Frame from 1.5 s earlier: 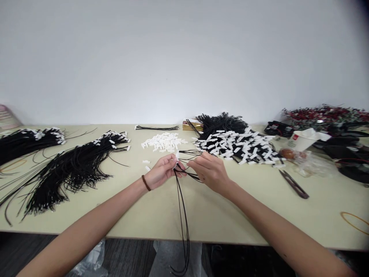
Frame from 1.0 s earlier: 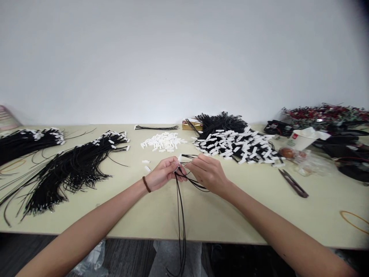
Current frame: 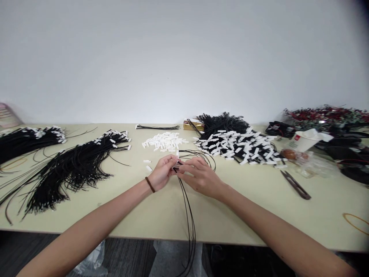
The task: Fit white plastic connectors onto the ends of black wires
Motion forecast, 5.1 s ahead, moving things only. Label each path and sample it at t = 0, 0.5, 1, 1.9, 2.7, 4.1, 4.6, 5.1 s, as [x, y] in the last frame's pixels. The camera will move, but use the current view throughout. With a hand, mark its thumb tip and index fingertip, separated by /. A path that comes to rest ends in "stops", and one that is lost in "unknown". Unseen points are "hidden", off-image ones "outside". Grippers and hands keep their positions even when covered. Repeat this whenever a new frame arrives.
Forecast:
black wire harness with white connectors: [183, 178] [183, 178] [188, 168] [185, 169] [185, 169] [184, 171] [185, 166] [185, 161]
right hand: [184, 175]/[178, 176] [184, 172]/[178, 174] [214, 142]/[210, 140] [194, 159]/[195, 165] [193, 159]/[196, 166] [190, 163]/[186, 163] [182, 176]/[178, 178] [181, 173]/[175, 173]

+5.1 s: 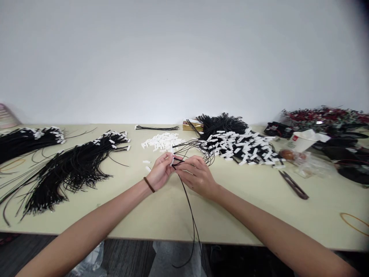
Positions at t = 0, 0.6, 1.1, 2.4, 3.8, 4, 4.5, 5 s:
black wire harness with white connectors: [184, 162] [184, 161] [188, 161] [187, 171] [186, 174] [183, 169] [187, 156] [186, 168]
left hand: [175, 155]/[175, 158] [175, 155]/[174, 158] [176, 155]/[173, 159] [181, 160]/[179, 165] [182, 162]/[180, 167] [180, 158]/[178, 162] [171, 154]/[173, 157] [178, 158]/[176, 161]
right hand: [180, 174]/[174, 173] [186, 167]/[179, 167] unknown

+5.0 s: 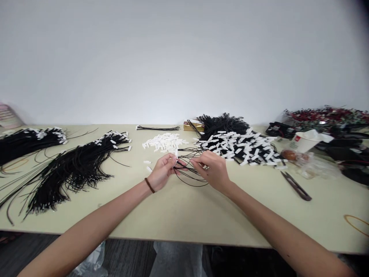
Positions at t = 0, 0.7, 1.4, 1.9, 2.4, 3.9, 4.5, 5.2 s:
black wire harness with white connectors: [187, 168] [187, 169] [187, 170] [186, 170] [186, 169] [185, 168] [186, 169] [203, 137]
left hand: [179, 158]/[177, 161] [180, 158]/[178, 162] [180, 157]/[178, 162] [181, 158]/[179, 162] [181, 158]/[179, 162] [184, 163]/[183, 167] [185, 163]/[183, 166] [162, 145]/[161, 147]
right hand: [194, 160]/[193, 165] [194, 161]/[188, 161] [192, 161]/[195, 168] [192, 163]/[195, 171] [190, 164]/[194, 171] [188, 164]/[191, 170] [187, 164]/[191, 164] [271, 115]/[262, 123]

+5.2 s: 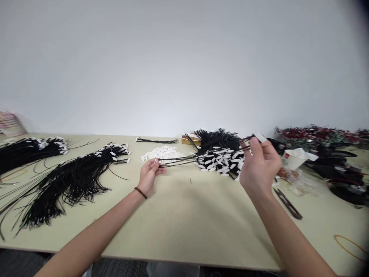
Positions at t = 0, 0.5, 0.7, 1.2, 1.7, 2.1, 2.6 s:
black wire harness with white connectors: [199, 155] [230, 194] [229, 198] [240, 81] [214, 138] hidden hidden
left hand: [161, 160]/[160, 161] [183, 191]/[186, 192] [183, 192]/[187, 193] [180, 164]/[183, 165] unknown
right hand: [255, 140]/[249, 145] [267, 115]/[295, 124] [247, 118]/[262, 114] [263, 38]/[267, 43] [232, 135]/[228, 136] [232, 127]/[231, 125] [231, 132]/[226, 129]

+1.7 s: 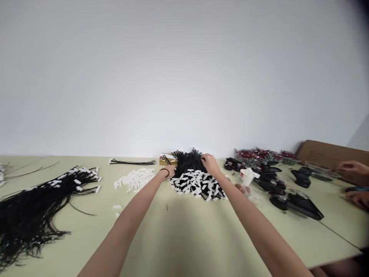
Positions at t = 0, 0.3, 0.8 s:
right hand: [203, 160]/[200, 160] [203, 152]/[202, 150] [202, 157]/[199, 154]

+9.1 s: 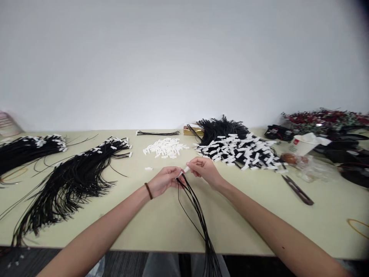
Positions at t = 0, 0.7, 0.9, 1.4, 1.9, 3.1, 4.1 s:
black wire harness with white connectors: [199, 215] [196, 213] [195, 214] [195, 212] [193, 210] [189, 209] [188, 214]
small white plastic connector: [187, 169] [182, 164] [184, 166] [181, 163] [179, 162] [176, 160] [187, 170]
left hand: [184, 170]/[185, 175] [181, 168]/[182, 174] [183, 169]/[183, 175] [181, 167]/[182, 172] [180, 166]/[181, 170] [178, 164]/[179, 167] [187, 173]/[187, 180]
right hand: [187, 164]/[190, 168] [189, 175]/[185, 174] [188, 176]/[184, 176] [208, 153]/[201, 154] [201, 164]/[198, 165] [200, 169]/[198, 172] [194, 171]/[192, 175]

